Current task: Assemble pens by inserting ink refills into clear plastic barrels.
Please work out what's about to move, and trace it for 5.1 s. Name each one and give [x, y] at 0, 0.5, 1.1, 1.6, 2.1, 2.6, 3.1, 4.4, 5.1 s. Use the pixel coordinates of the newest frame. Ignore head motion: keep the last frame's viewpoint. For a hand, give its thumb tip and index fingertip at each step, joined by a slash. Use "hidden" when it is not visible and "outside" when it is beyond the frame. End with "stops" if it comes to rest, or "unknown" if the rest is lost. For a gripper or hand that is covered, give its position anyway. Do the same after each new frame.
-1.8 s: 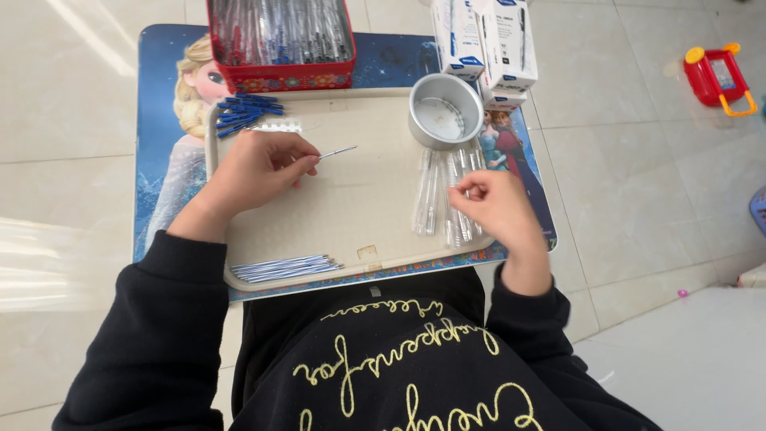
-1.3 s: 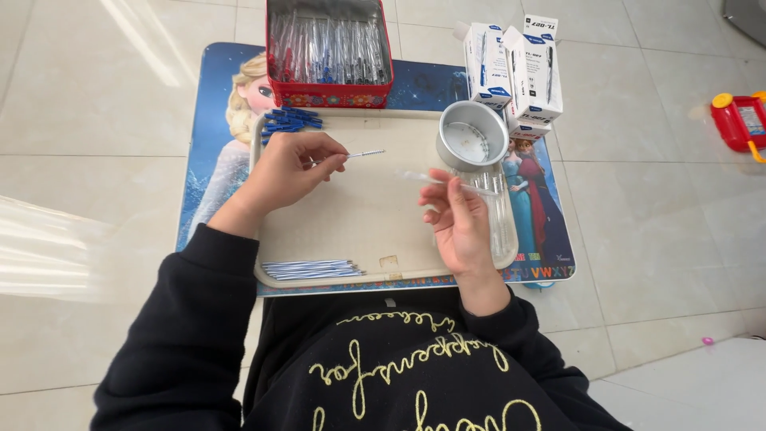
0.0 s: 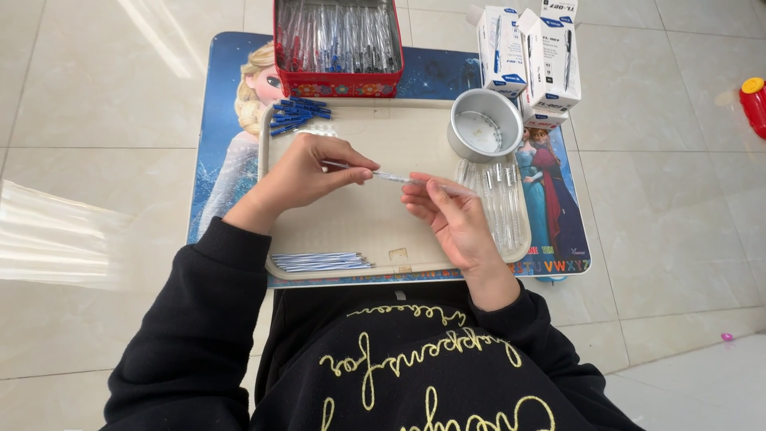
blue and white ink refill: [371, 172] [423, 178] [420, 187] [416, 188] [411, 192] [411, 194] [413, 195] [416, 193] hidden
clear plastic pen barrel: [429, 184] [418, 174] [415, 186] [409, 187] [405, 191] [404, 194] [404, 195] [408, 195] [316, 29]
blue pen clicker: hidden hidden [329, 144] [353, 183] [350, 188] [370, 196] [368, 195] [376, 206] [311, 56]
left hand: [373, 173]/[379, 164] [298, 124]/[286, 120] [317, 148]/[319, 143] [333, 178]/[339, 179] [331, 175]/[338, 177] [350, 194]/[356, 193] [350, 199]/[352, 191] [362, 216]/[364, 207] [308, 56]/[302, 63]
right hand: [432, 183]/[414, 174] [432, 178]/[417, 173] [411, 185]/[402, 177] [404, 187]/[392, 177] [404, 192]/[388, 183] [395, 195]/[381, 185] [398, 196]/[383, 184] [397, 197]/[392, 190] [388, 199]/[376, 184]

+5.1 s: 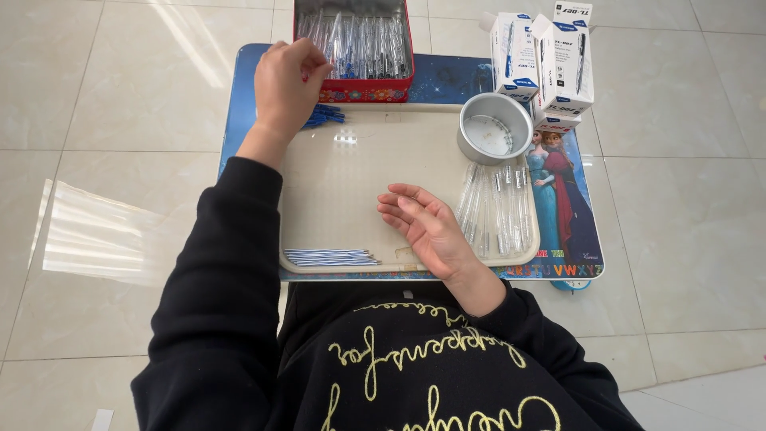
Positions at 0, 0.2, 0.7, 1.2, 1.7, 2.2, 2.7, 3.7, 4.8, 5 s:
blue and white ink refill: hidden hidden hidden hidden [339, 116] [346, 135] [349, 140] [373, 173] [385, 185] [392, 186]
left hand: [327, 64]/[322, 71] [333, 74]/[328, 78] [325, 249]/[324, 245] [326, 251]/[319, 251] [323, 126]/[316, 133] [339, 138]/[338, 135] [340, 144]/[342, 139] [368, 176]/[373, 172] [377, 191]/[381, 189] [380, 192]/[379, 192]
right hand: [401, 202]/[390, 188] [401, 203]/[391, 190] [403, 203]/[392, 190] [403, 204]/[393, 191] [463, 150]/[449, 149] [476, 121]/[475, 119] [478, 126]/[482, 121] [421, 185]/[412, 178] [409, 186]/[403, 183] [409, 193]/[408, 183]

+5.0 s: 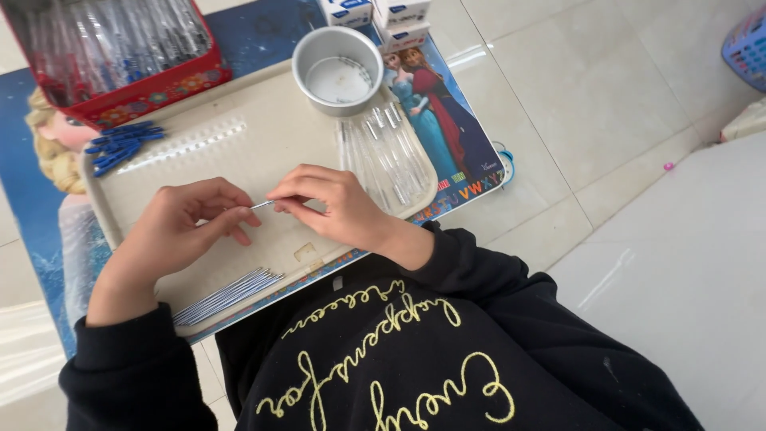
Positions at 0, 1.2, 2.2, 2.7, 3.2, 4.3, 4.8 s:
blue and white ink refill: [256, 206] [226, 212] [188, 176] [201, 181] [190, 208] [284, 190] [289, 185]
small metal spring: hidden [257, 197] [223, 168] hidden hidden hidden hidden
clear plastic pen barrel: hidden [321, 174] [283, 175] [284, 176] [266, 195] [278, 188] [282, 184]
left hand: [249, 215]/[249, 215] [220, 218]/[228, 214] [178, 180]/[178, 180] [187, 184]/[187, 183] [186, 195]/[181, 173] [108, 191]/[93, 184] [174, 187]/[166, 185]
right hand: [276, 207]/[266, 199] [326, 187]/[338, 191] [289, 179]/[281, 170] [287, 180]/[281, 171] [269, 199]/[262, 192] [272, 192]/[270, 186] [277, 188]/[275, 180]

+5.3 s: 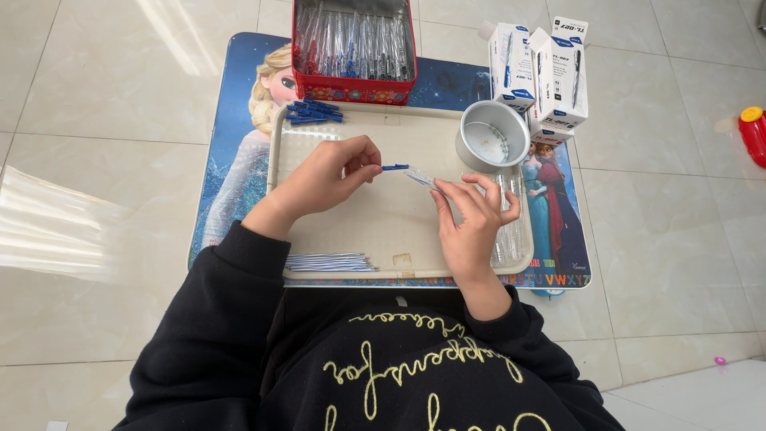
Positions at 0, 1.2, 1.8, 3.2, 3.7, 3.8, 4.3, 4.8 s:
clear plastic pen barrel: [434, 186] [425, 196] [424, 192] [421, 195] [331, 18] [335, 37] hidden hidden
blue pen clicker: [394, 168] [399, 186] [403, 184] [403, 187] [322, 41] hidden hidden hidden
left hand: [375, 171]/[379, 167] [385, 181]/[386, 179] [389, 186]/[389, 172] [389, 191]/[391, 181] [327, 53]/[317, 63] [337, 66]/[327, 70] [296, 160]/[294, 152] [317, 261]/[311, 257]
right hand: [432, 189]/[435, 182] [419, 195]/[419, 190] [422, 194]/[420, 188] [425, 196]/[416, 188] [435, 191]/[452, 168] [434, 192]/[452, 169] [432, 196]/[441, 176] [426, 200]/[432, 183]

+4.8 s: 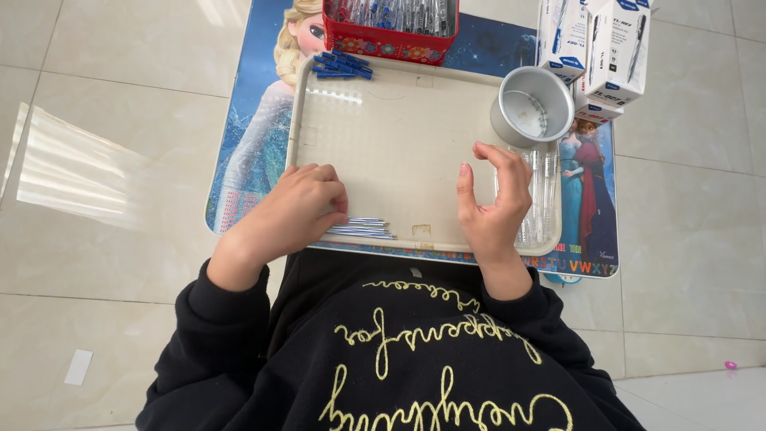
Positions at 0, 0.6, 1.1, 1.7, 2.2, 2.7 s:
blue and white ink refill: hidden hidden [435, 73] [435, 69] [464, 102] [481, 123]
small metal spring: hidden hidden hidden hidden [529, 113] [509, 116]
left hand: [342, 220]/[337, 216] [424, 85]/[410, 80] [420, 76]/[420, 80] [419, 73]/[424, 77] [454, 100]/[471, 102] [468, 128]/[476, 138]
right hand: [466, 165]/[476, 146] [469, 165]/[473, 153] [553, 114]/[547, 108] [543, 109]/[545, 101] [533, 90]/[528, 87] [528, 115]/[520, 112]

